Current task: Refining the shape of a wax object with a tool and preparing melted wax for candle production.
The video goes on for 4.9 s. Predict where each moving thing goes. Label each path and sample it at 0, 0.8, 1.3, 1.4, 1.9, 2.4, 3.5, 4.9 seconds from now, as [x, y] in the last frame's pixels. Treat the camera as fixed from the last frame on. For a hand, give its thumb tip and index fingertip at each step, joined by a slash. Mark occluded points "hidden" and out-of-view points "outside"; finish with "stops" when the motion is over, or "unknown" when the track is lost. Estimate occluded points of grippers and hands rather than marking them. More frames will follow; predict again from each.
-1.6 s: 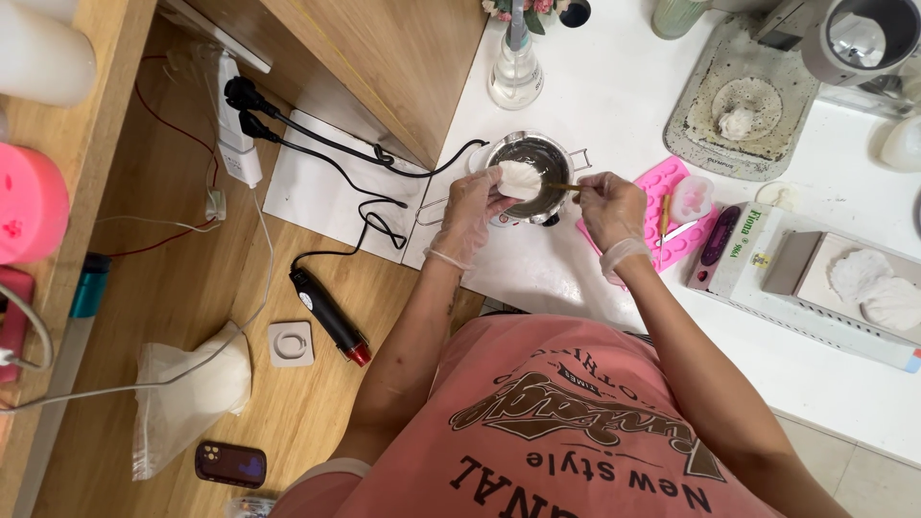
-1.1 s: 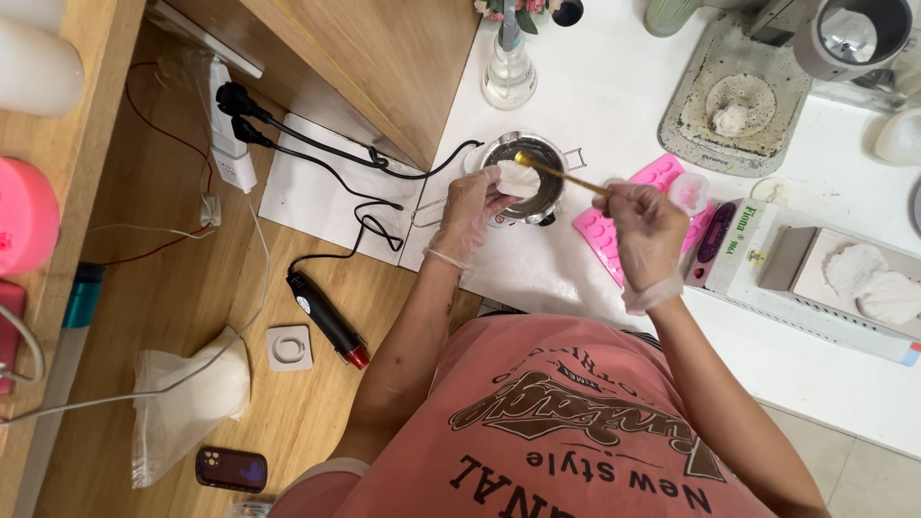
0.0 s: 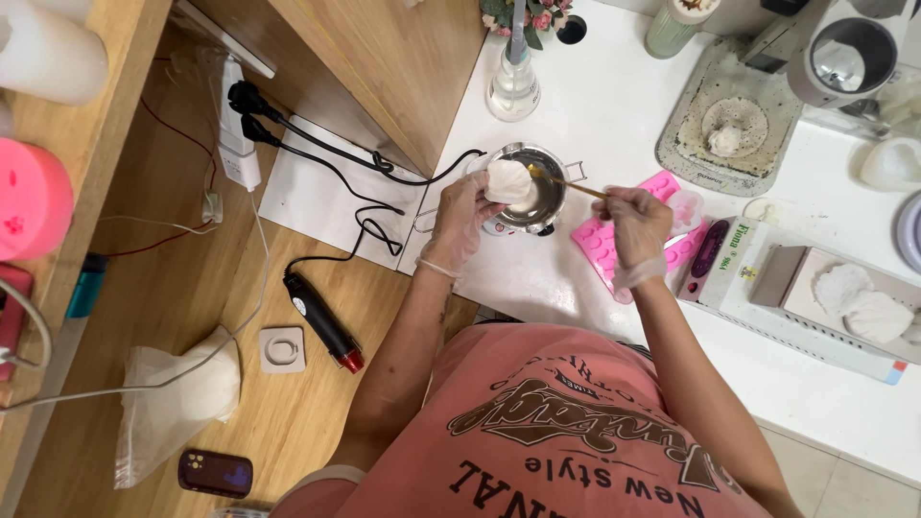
long gold spoon: [574, 186] [557, 189] [561, 204] [560, 205] [553, 200] [578, 188] [563, 194] [570, 192]
right hand: [612, 197]/[607, 191] [586, 212]/[585, 212] [582, 204]/[577, 202] [582, 206]/[578, 203] [593, 221]/[589, 213] [606, 199]/[600, 198] [591, 219]/[592, 219] [594, 215]/[592, 215]

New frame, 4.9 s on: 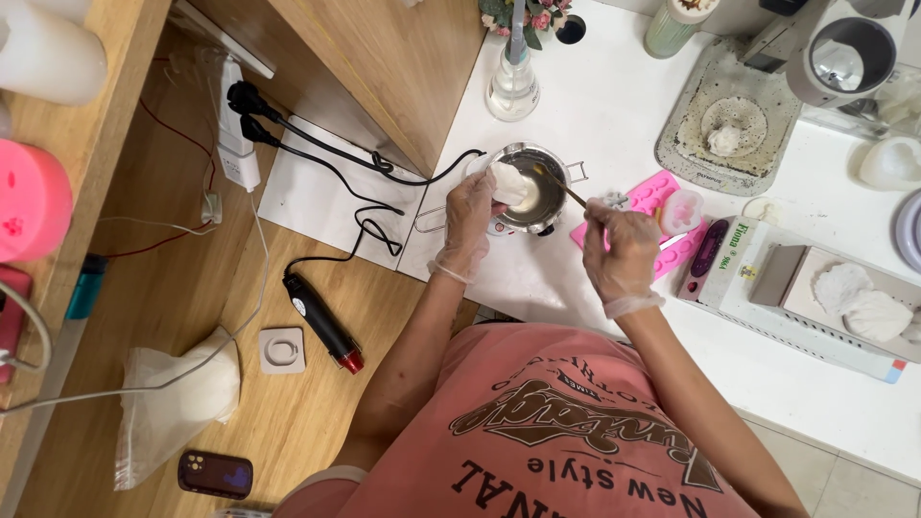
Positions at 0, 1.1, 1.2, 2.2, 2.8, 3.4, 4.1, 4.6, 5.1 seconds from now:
long gold spoon: [568, 191] [558, 197] [570, 188] [548, 206] [564, 197] [553, 199] [576, 191] [565, 189] [550, 206]
right hand: [592, 214]/[590, 215] [586, 227]/[585, 220] [595, 215]/[593, 213] [581, 236]/[580, 232] [583, 204]/[579, 201] [597, 227]/[594, 219] [596, 204]/[590, 201] [600, 203]/[597, 198] [581, 234]/[578, 229]

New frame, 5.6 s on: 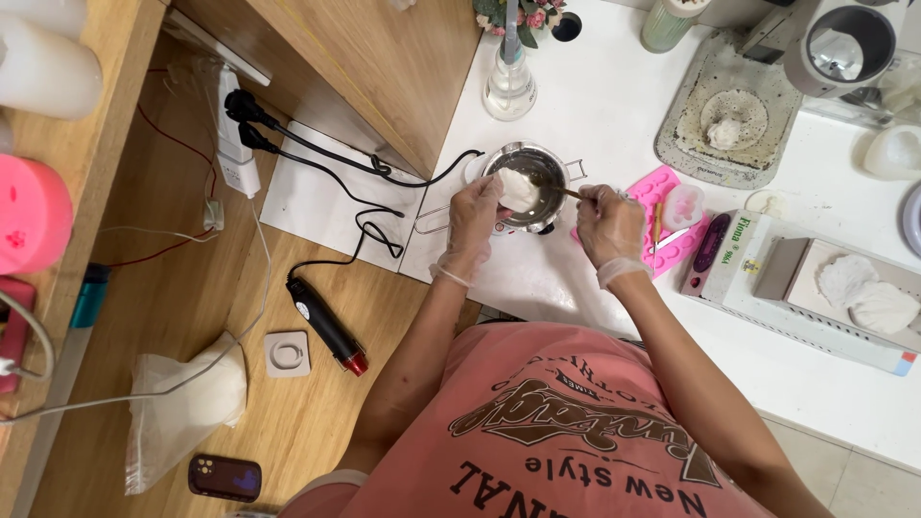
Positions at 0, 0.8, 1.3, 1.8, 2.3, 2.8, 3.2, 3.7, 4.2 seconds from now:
long gold spoon: [568, 193] [549, 208] [567, 190] [570, 191] [563, 210] [561, 198] [562, 197] [569, 194] [560, 199]
right hand: [589, 200]/[584, 195] [587, 238]/[584, 229] [588, 203]/[584, 200] [608, 210]/[606, 203] [593, 240]/[591, 232] [583, 203]/[579, 200] [601, 218]/[597, 212] [598, 219]/[594, 218] [588, 202]/[584, 199]

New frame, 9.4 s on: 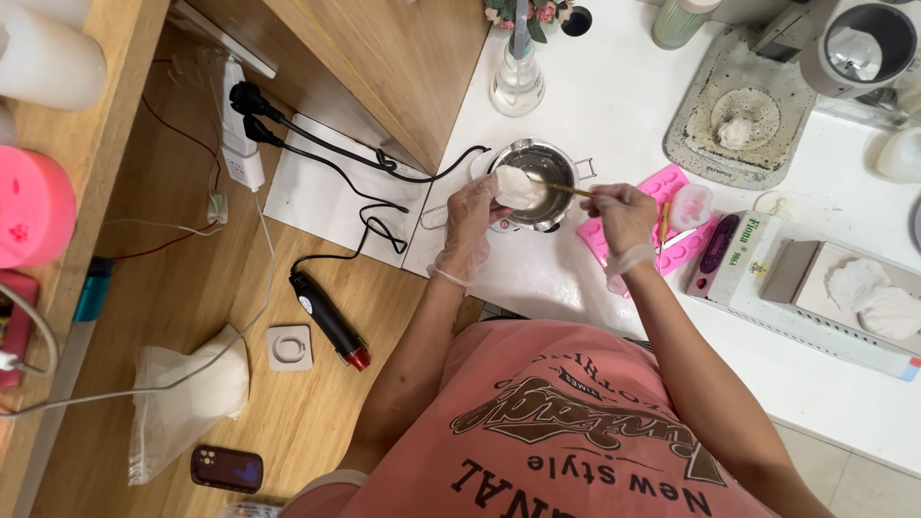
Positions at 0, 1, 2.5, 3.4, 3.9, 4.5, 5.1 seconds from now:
long gold spoon: [568, 190] [572, 187] [568, 187] [583, 189] [569, 190] [573, 210] [560, 195]
left hand: [494, 179]/[504, 178] [498, 181]/[503, 172] [503, 179]/[502, 159] [500, 179]/[503, 169] [498, 181]/[500, 167] stops
right hand: [599, 194]/[593, 191] [593, 201]/[590, 196] [588, 196]/[586, 190] [610, 212]/[608, 211] [599, 194]/[593, 192] [606, 239]/[606, 236] [585, 196]/[580, 192]

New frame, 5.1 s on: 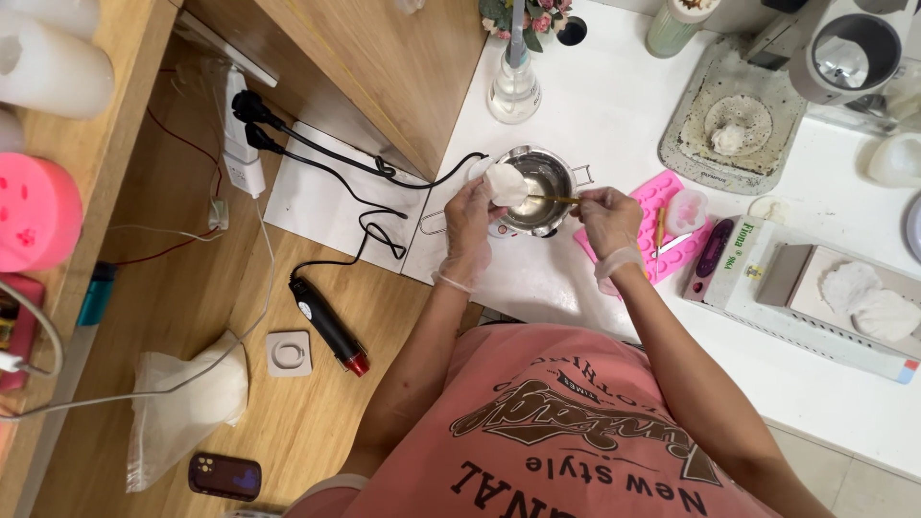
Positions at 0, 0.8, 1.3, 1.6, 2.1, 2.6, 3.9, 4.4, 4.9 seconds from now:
white wax piece: [505, 184] [533, 197] [517, 190] [509, 179] [522, 185] [519, 186] [499, 179] stops
long gold spoon: [561, 200] [570, 194] [570, 200] [586, 191] [567, 209] [581, 191] [561, 202] [561, 188] [571, 191]
left hand: [487, 182]/[495, 175] [509, 186]/[522, 192] [496, 184]/[505, 181] [492, 178]/[499, 168] [506, 180]/[514, 177] [501, 183]/[508, 177] [480, 178]/[487, 171] stops
right hand: [585, 201]/[580, 197] [603, 211]/[600, 207] [598, 201]/[589, 198] [629, 204]/[625, 199] [614, 235]/[613, 226] [602, 204]/[599, 198] [590, 207]/[583, 204] [581, 191]/[577, 193] [613, 204]/[608, 200]

